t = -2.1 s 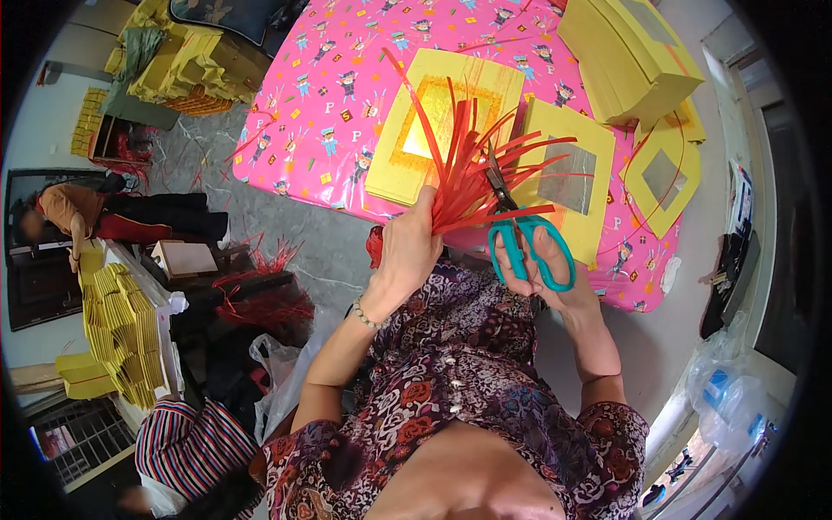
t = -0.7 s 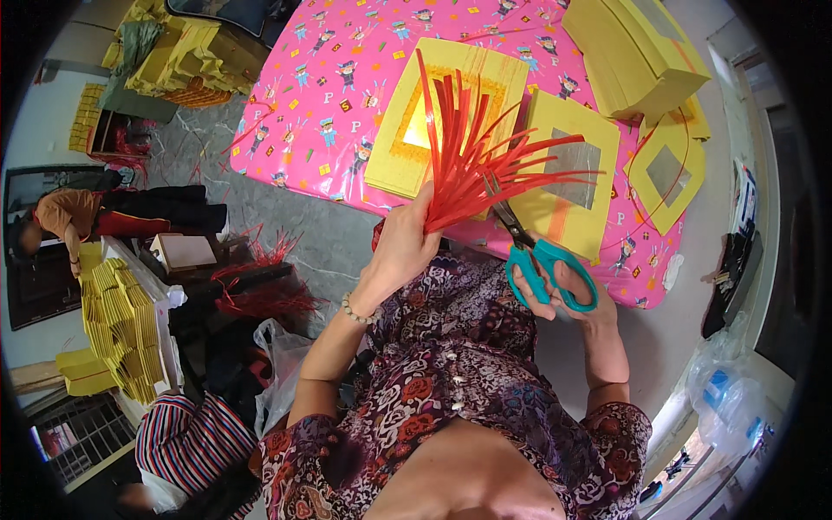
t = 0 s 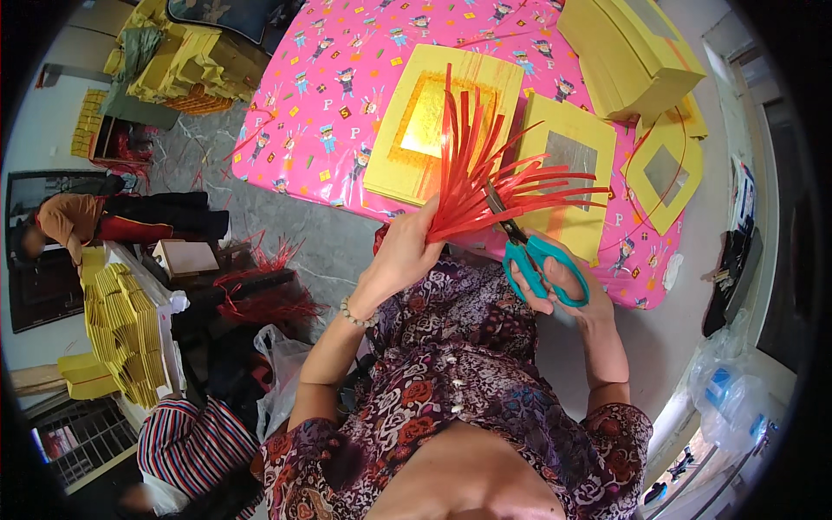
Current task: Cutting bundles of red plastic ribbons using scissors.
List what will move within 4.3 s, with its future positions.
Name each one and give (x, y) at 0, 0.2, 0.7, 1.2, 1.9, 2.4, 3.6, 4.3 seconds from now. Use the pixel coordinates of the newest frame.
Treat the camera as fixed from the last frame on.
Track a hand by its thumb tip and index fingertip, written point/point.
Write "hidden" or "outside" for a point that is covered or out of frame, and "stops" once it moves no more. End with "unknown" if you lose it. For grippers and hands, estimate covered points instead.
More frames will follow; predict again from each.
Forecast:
left hand: (443, 234)/(448, 199) (443, 234)/(449, 197) (440, 231)/(445, 197) (446, 236)/(446, 205) (442, 239)/(444, 207) (450, 239)/(450, 205) (468, 232)/(465, 212) (475, 238)/(468, 208)
right hand: (550, 257)/(519, 249) (551, 266)/(515, 238) (559, 290)/(512, 259) (543, 253)/(518, 252) (545, 267)/(508, 268) (548, 266)/(511, 260) (548, 278)/(508, 276) (543, 267)/(508, 262)

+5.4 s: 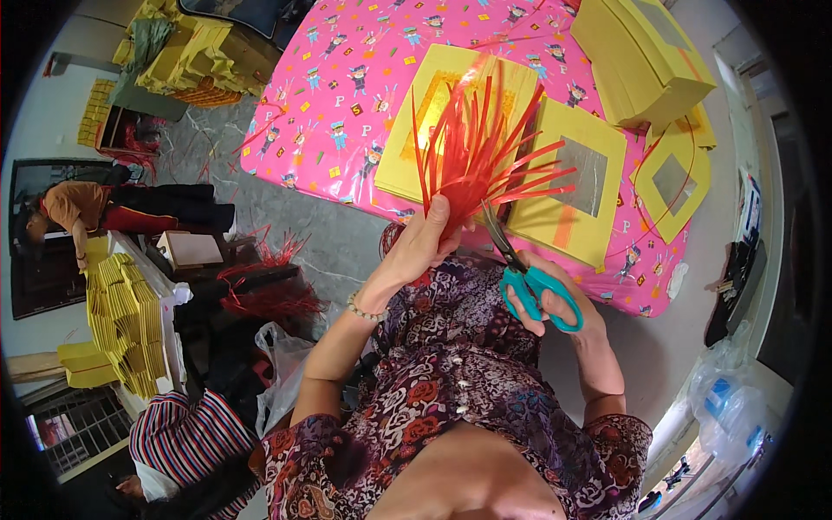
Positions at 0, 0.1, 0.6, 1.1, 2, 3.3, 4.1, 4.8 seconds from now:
teal-handled scissors: (523, 276) (521, 272) (525, 257) (528, 252) (514, 263) (532, 259) (483, 99) (478, 101)
bundle of long red plastic ribbons: (458, 199) (458, 199) (463, 195) (465, 206) (455, 206) (456, 204) (305, 233) (387, 174)
left hand: (434, 193)/(468, 233) (440, 194)/(469, 233) (458, 205)/(468, 236) (477, 220)/(477, 232) (434, 192)/(469, 237) (440, 194)/(462, 245) (281, 135)/(314, 160) (324, 66)/(354, 93)
right hand: (553, 298)/(505, 285) (549, 293)/(502, 274) (547, 269)/(514, 270) (545, 259)/(519, 258) (530, 271)/(517, 282) (550, 273)/(516, 274) (498, 118)/(513, 97) (376, 174)/(391, 200)

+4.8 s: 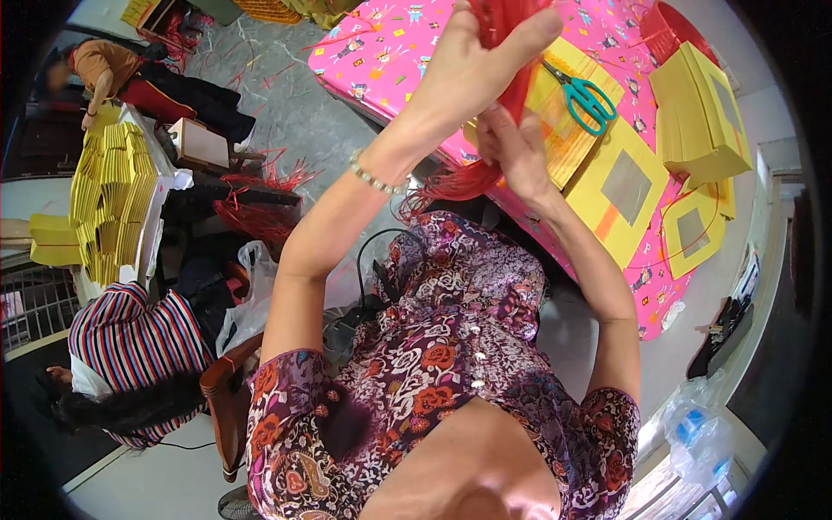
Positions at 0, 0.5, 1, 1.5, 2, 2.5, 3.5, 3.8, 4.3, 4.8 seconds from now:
bundle of long red plastic ribbons: (512, 99) (555, 190) (504, 144) (512, 160) (546, 210) (608, 263) (654, 262) (640, 278) (566, 280) (539, 308)
left hand: outside/(527, 21) (452, 126)/(499, 137) (314, 129)/(310, 109) (278, 63)/(269, 75) outside (468, 1)/(477, 10) (453, 30)/(466, 35) (459, 22)/(473, 30) (556, 23)/(557, 44) (320, 253)/(322, 244)
right hand: (489, 99)/(487, 130) (713, 141)/(684, 181) (759, 183)/(754, 208) (725, 143)/(720, 149) (566, 162)/(590, 74) (536, 171)/(536, 195) (615, 229)/(609, 207) (613, 241)/(621, 190) (537, 127)/(530, 121) (517, 182)/(517, 194)

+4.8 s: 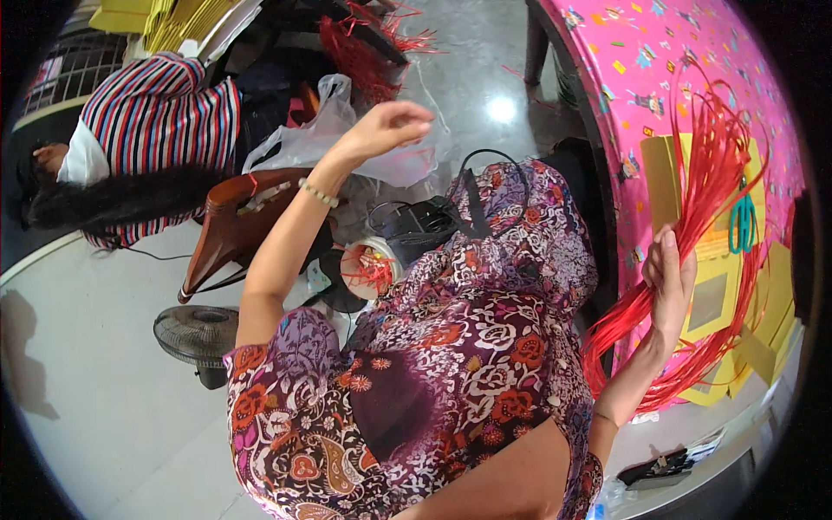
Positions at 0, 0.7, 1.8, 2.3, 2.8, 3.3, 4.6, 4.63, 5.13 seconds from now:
bundle of long red plastic ribbons: (601, 344) (600, 333) (598, 330) (598, 329) (598, 328) (597, 328) hidden hidden (595, 325)
left hand: (430, 129)/(435, 121) (384, 250)/(379, 245) (400, 244)/(394, 236) (400, 243)/(395, 236) (398, 241)/(392, 236) (399, 237)/(396, 229) (382, 252)/(383, 241) (388, 258)/(389, 245) (390, 251)/(389, 246)
right hand: (670, 232)/(659, 238) (657, 222)/(648, 228) (645, 222)/(637, 230) unknown

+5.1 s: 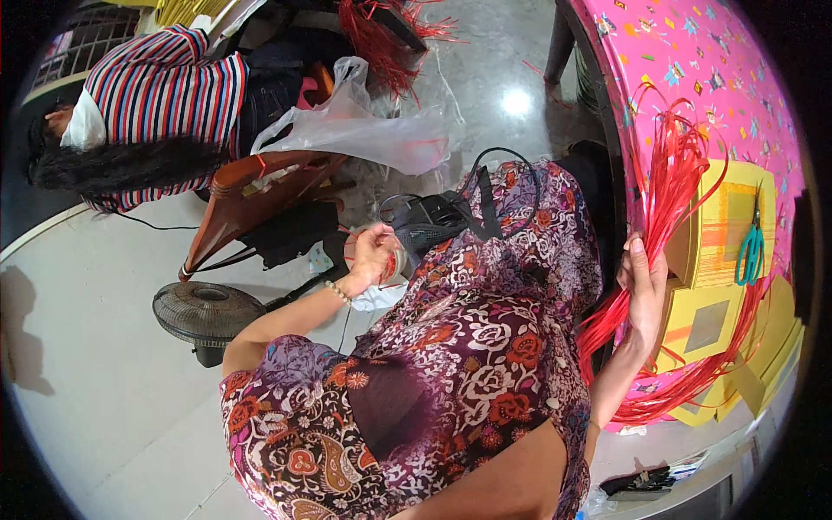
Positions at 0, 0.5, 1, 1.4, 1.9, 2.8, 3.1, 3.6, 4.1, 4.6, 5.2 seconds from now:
teal-handled scissors: (754, 235) (754, 235) (754, 235) (754, 235) (754, 235) (754, 235) (754, 235) (756, 235) (753, 233) (741, 323) (698, 363)
bundle of long red plastic ribbons: (593, 338) (593, 338) (592, 338) (593, 339) (591, 335) (631, 444) (635, 455) (620, 439) (625, 439) (623, 430) (615, 410)
left hand: (394, 240)/(394, 235) (391, 234)/(391, 226) (392, 233)/(393, 229) (389, 228)/(387, 224) (391, 220)/(389, 211) (649, 286)/(663, 247) (718, 265)/(715, 273) (721, 253)/(711, 279) (726, 228)/(716, 256) (718, 256)/(707, 268) (682, 288)/(687, 278)
right hand: (637, 238)/(628, 245) (635, 236)/(624, 245) (630, 236)/(622, 245) (634, 240)/(625, 248) (631, 244)/(621, 250) (645, 274)/(628, 264) (644, 289)/(628, 279) (754, 255)/(768, 260) (745, 251)/(759, 253) (730, 339)/(723, 318) (690, 400)/(673, 340)

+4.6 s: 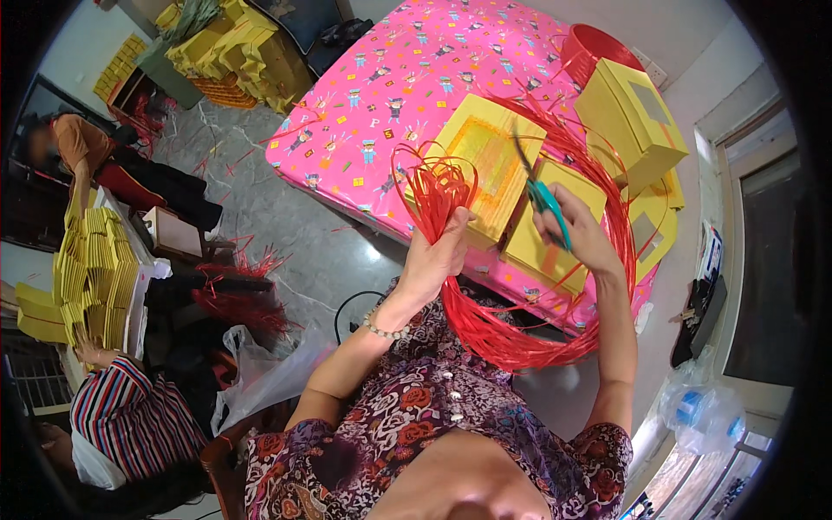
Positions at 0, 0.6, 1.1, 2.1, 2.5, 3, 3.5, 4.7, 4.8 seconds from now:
teal-handled scissors: (538, 192) (539, 256) (538, 262) (547, 282) (538, 267) (548, 274) (546, 268) (542, 299) (539, 295)
bundle of long red plastic ribbons: (572, 348) (566, 347) (564, 345) (556, 349) (556, 346) (559, 344) (551, 341) (607, 309) (607, 309)
left hand: (460, 210)/(473, 221) (486, 248)/(487, 238) (485, 262)/(487, 246) (479, 264)/(484, 250) (478, 274)/(489, 256) (484, 274)/(489, 254) (480, 283)/(493, 252) (477, 281)/(488, 258) (482, 286)/(490, 257)
right hand: (542, 210)/(537, 209) (565, 273)/(521, 273) (555, 294)/(528, 275) (598, 295)/(529, 304) (577, 278)/(519, 294) (590, 274)/(534, 303) (583, 268)/(534, 296) (577, 298)/(541, 327) (572, 297)/(538, 328)

